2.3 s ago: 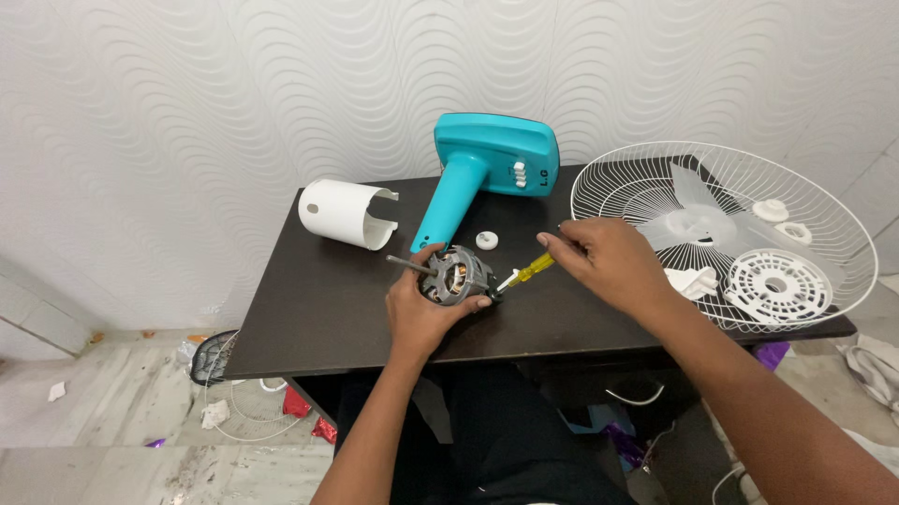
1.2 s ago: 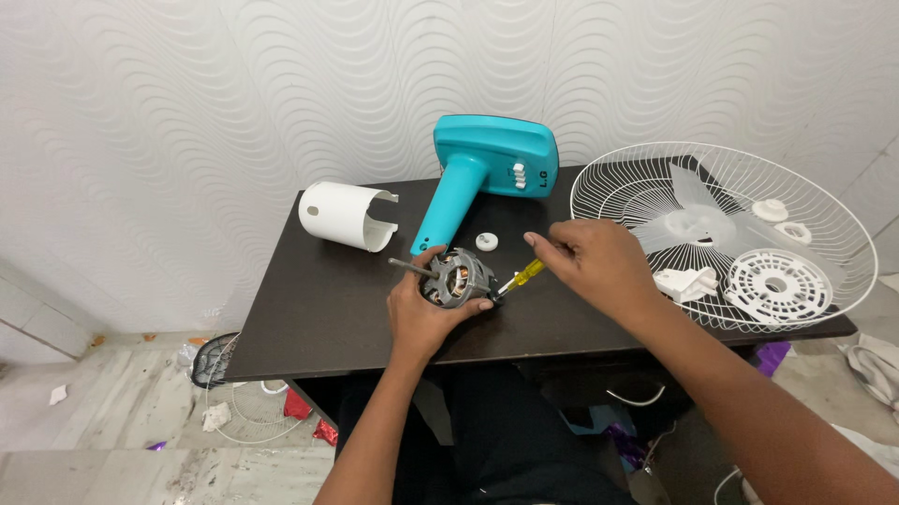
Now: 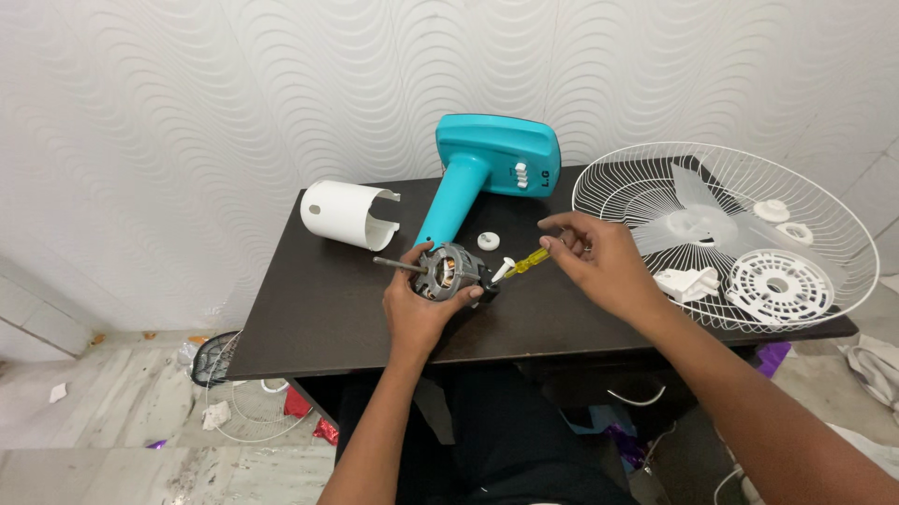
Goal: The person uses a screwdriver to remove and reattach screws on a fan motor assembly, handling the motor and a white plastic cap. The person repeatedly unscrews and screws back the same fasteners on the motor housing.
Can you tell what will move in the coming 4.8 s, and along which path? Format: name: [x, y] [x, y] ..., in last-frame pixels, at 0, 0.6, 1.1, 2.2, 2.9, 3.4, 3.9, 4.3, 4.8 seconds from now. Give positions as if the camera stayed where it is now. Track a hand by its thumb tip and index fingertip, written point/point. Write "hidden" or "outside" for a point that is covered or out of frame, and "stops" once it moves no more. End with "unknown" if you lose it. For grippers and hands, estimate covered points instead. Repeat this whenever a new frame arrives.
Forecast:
yellow-handled screwdriver: [525, 264] [525, 264] [525, 264] [516, 277] [522, 282] stops
right hand: [542, 243]/[541, 230] [536, 242]/[558, 254] [543, 246]/[547, 235] [529, 285]/[528, 269] [524, 291]/[538, 277] [527, 295]/[541, 276] [528, 293]/[543, 279] [529, 297]/[539, 278] [520, 298]/[534, 285]

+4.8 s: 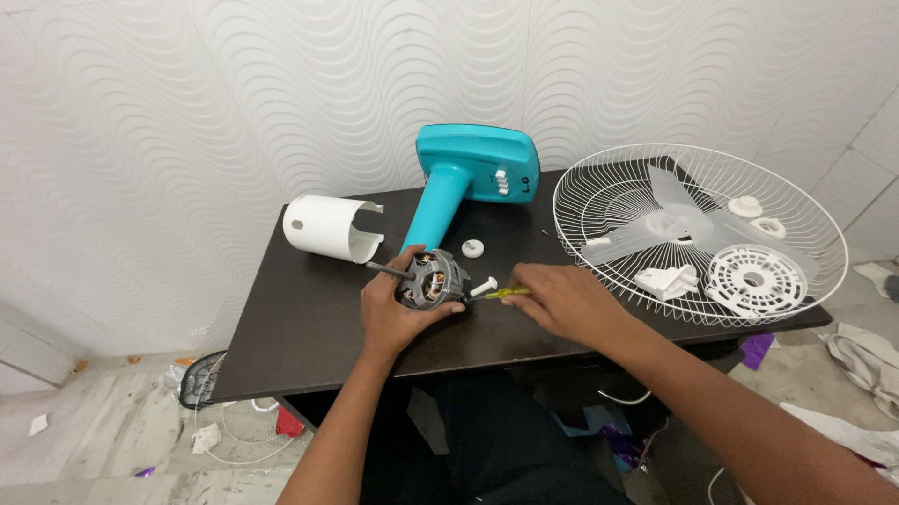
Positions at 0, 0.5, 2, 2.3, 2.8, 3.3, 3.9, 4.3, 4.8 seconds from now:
yellow-handled screwdriver: [506, 293] [504, 294] [506, 297] [496, 297] [497, 298] [496, 293] [516, 260] [508, 261] [508, 262]
right hand: [505, 302]/[518, 289] [503, 303]/[524, 293] [499, 311]/[511, 285] [499, 303]/[521, 299] [498, 309]/[521, 303] [494, 299]/[524, 297] [527, 266]/[518, 254] [521, 268]/[511, 256] [522, 268]/[511, 256]

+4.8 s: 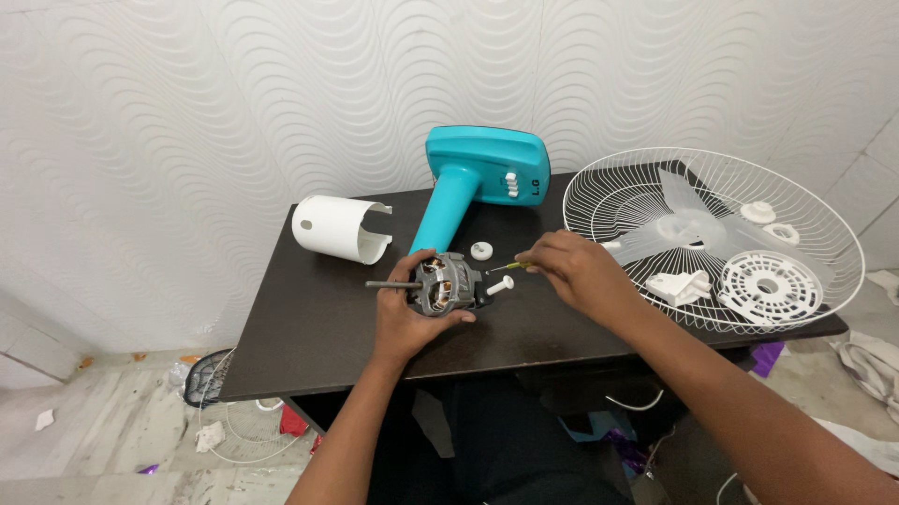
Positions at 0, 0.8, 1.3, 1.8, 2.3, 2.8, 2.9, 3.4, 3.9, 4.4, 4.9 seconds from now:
yellow-handled screwdriver: [517, 265] [516, 270] [534, 255] [514, 288] [515, 285] [519, 281] [519, 280] [514, 283] [518, 279] [519, 290] [519, 281]
right hand: [531, 272]/[520, 259] [521, 266]/[531, 267] [535, 262]/[532, 249] [530, 293]/[517, 284] [523, 291]/[516, 279] [525, 292]/[531, 263] [531, 286]/[532, 266] [518, 278]/[530, 272] [531, 273]/[540, 262] [527, 269]/[552, 289] [541, 275]/[531, 258]

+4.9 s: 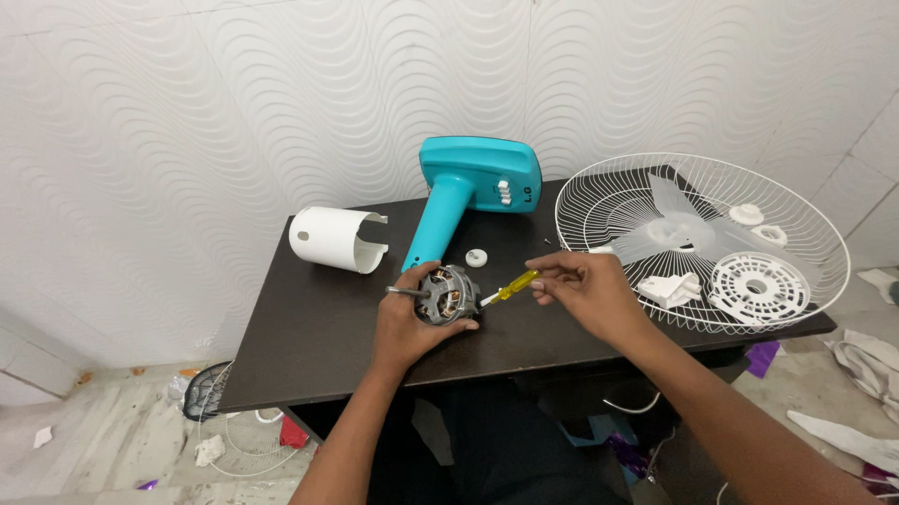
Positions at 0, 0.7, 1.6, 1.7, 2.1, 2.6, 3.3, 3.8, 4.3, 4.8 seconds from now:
grey metal fan motor: [447, 296] [448, 297] [437, 291] [436, 291] [437, 290] [433, 288] [434, 287] [432, 286] [434, 287] [427, 285]
yellow-handled screwdriver: [515, 286] [516, 295] [512, 288] [512, 286] [511, 279] [510, 288] [508, 280] [508, 283] [509, 278] [544, 266]
left hand: [478, 328]/[436, 265] [476, 328]/[436, 265] [468, 317]/[420, 260] [469, 316]/[420, 259] [469, 316]/[421, 259] [467, 314]/[420, 259] [468, 313]/[419, 259] [467, 312]/[419, 256] [467, 311]/[420, 257] [459, 307]/[412, 256]
right hand: [537, 280]/[527, 264] [529, 275]/[533, 278] [528, 270]/[548, 290] [530, 270]/[531, 269] [540, 275]/[528, 255] [528, 267]/[552, 296] [529, 274]/[534, 271] [527, 270]/[528, 260] [533, 274]/[531, 262] [553, 243]/[549, 238]

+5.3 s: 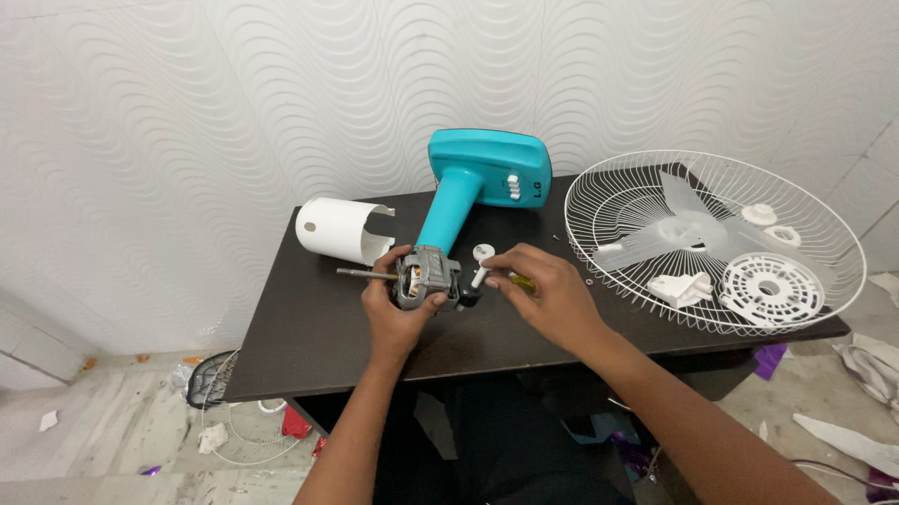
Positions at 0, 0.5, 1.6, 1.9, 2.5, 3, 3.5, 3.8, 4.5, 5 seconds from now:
grey metal fan motor: [428, 278] [429, 279] [438, 281] [419, 276] [439, 289] [459, 293] [464, 292] [466, 292] [464, 290] [453, 292]
yellow-handled screwdriver: [521, 282] [512, 282] [534, 295] [523, 298] [505, 316] [514, 316] [523, 306] [527, 299] [521, 299] [515, 290]
left hand: [451, 292]/[412, 249] [451, 294]/[412, 250] [464, 300]/[418, 243] [420, 280]/[397, 239] [445, 292]/[420, 242] [415, 272]/[438, 248] [393, 258]/[434, 269] [420, 274]/[435, 279] [424, 280]/[426, 295] [472, 294]/[436, 256]
right hand: [488, 284]/[485, 267] [494, 282]/[480, 262] [517, 298]/[513, 287] [502, 301]/[502, 291] [473, 339]/[476, 274] [479, 326]/[481, 292] [492, 309]/[491, 275] [498, 293]/[509, 260] [494, 296]/[502, 259] [486, 298]/[478, 250]

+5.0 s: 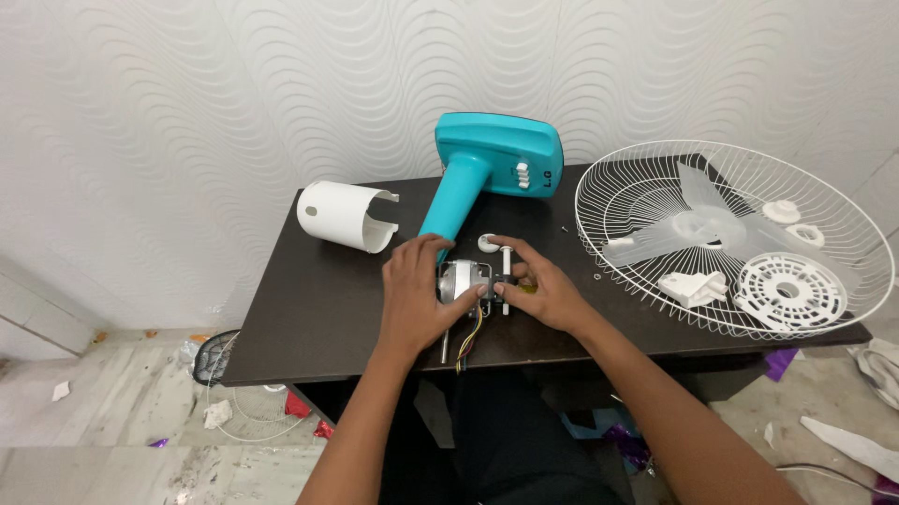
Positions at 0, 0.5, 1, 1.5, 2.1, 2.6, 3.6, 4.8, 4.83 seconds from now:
grey metal fan motor: [464, 283] [458, 284] [460, 282] [459, 282] [467, 279] [492, 271] [510, 289] stops
yellow-handled screwdriver: [527, 283] [550, 245] [534, 243] [519, 241] [533, 239] [578, 247] [566, 277] [595, 274] [595, 272]
small round white plastic cap: [487, 243] [487, 243] [486, 242] [503, 230] [514, 223] [550, 220] [536, 252] [569, 248] [570, 246]
left hand: [483, 286]/[447, 245] [475, 286]/[455, 259] [476, 286]/[457, 258] [471, 287]/[454, 255] [489, 315]/[443, 256] [504, 305]/[497, 244] [497, 295]/[498, 245] [520, 321]/[505, 259] [520, 316]/[502, 256]
right hand: [497, 291]/[490, 240] [522, 235]/[528, 235] [487, 252]/[481, 233] [499, 238]/[500, 218] [511, 229]/[516, 209] [555, 228]/[558, 212] [537, 256]/[537, 241] [580, 251]/[574, 242] [580, 250]/[574, 241]

